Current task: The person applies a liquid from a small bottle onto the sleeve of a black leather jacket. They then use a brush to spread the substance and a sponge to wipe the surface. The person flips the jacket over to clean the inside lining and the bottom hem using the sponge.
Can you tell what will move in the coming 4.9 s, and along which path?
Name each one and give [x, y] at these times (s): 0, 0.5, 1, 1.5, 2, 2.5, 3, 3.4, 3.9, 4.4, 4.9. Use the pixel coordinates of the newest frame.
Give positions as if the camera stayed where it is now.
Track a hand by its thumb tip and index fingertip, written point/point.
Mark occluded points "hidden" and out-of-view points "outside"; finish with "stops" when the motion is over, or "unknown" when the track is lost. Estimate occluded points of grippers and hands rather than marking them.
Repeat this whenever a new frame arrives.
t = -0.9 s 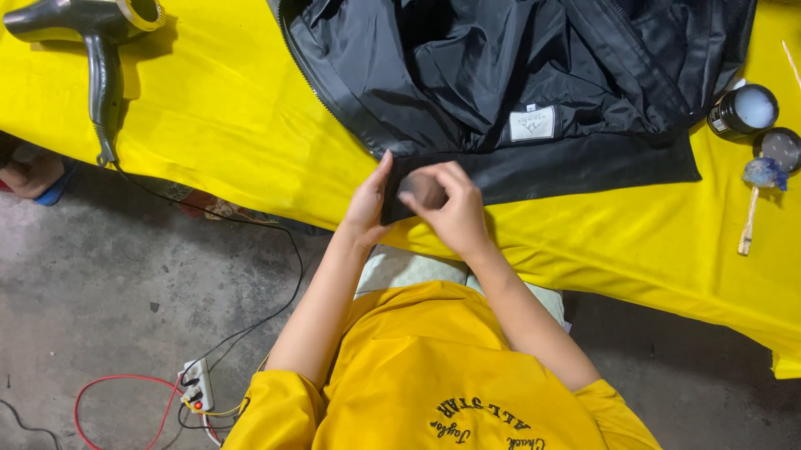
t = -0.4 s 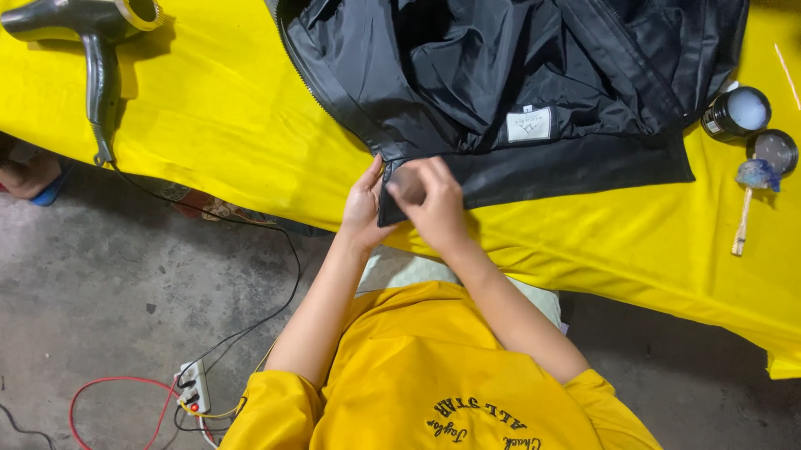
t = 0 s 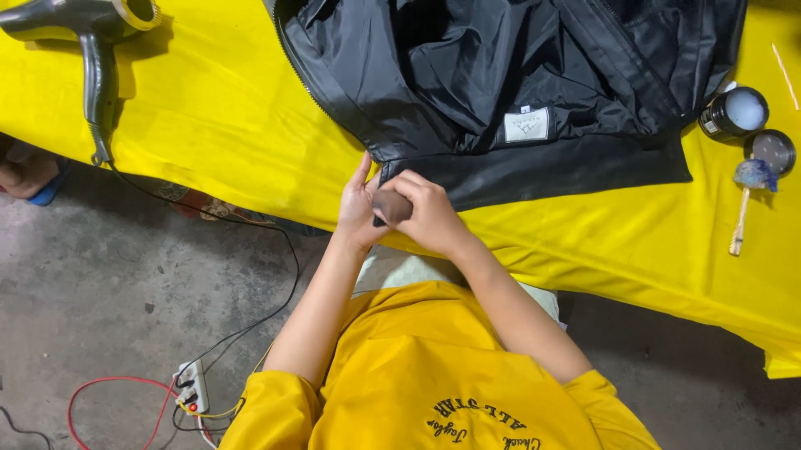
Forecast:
round brown sponge applicator: [392, 206] [393, 180] [398, 193] [396, 223] [386, 220] [456, 166] [436, 177] [429, 173] [409, 186] [442, 188] [430, 207]
left hand: [368, 146]/[408, 151] [357, 147]/[406, 159] [353, 148]/[409, 150] [349, 147]/[406, 144] [353, 145]/[407, 145] [356, 143]/[411, 147] [400, 140]/[425, 153] [389, 136]/[420, 153] [380, 128]/[415, 146] stops
right hand: [380, 210]/[381, 186] [384, 191]/[382, 169] [384, 210]/[382, 187] [381, 229]/[379, 209] [372, 233]/[370, 209] [433, 178]/[445, 155] [423, 174]/[435, 161] [412, 170]/[423, 161] [397, 183]/[400, 170] [423, 195]/[428, 182] [411, 211]/[416, 198]

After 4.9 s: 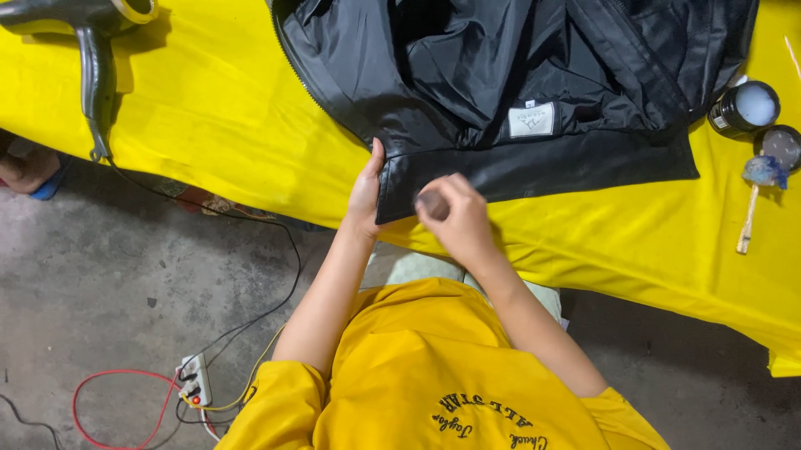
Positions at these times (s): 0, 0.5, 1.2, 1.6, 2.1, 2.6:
round brown sponge applicator: [433, 205] [416, 218] [459, 176] [443, 193] [404, 172] [426, 169]
right hand: [414, 209]/[418, 196] [405, 217]/[406, 203] [442, 183]/[448, 171] [433, 189]/[436, 174] [390, 170]/[398, 155] [419, 168]/[424, 156]

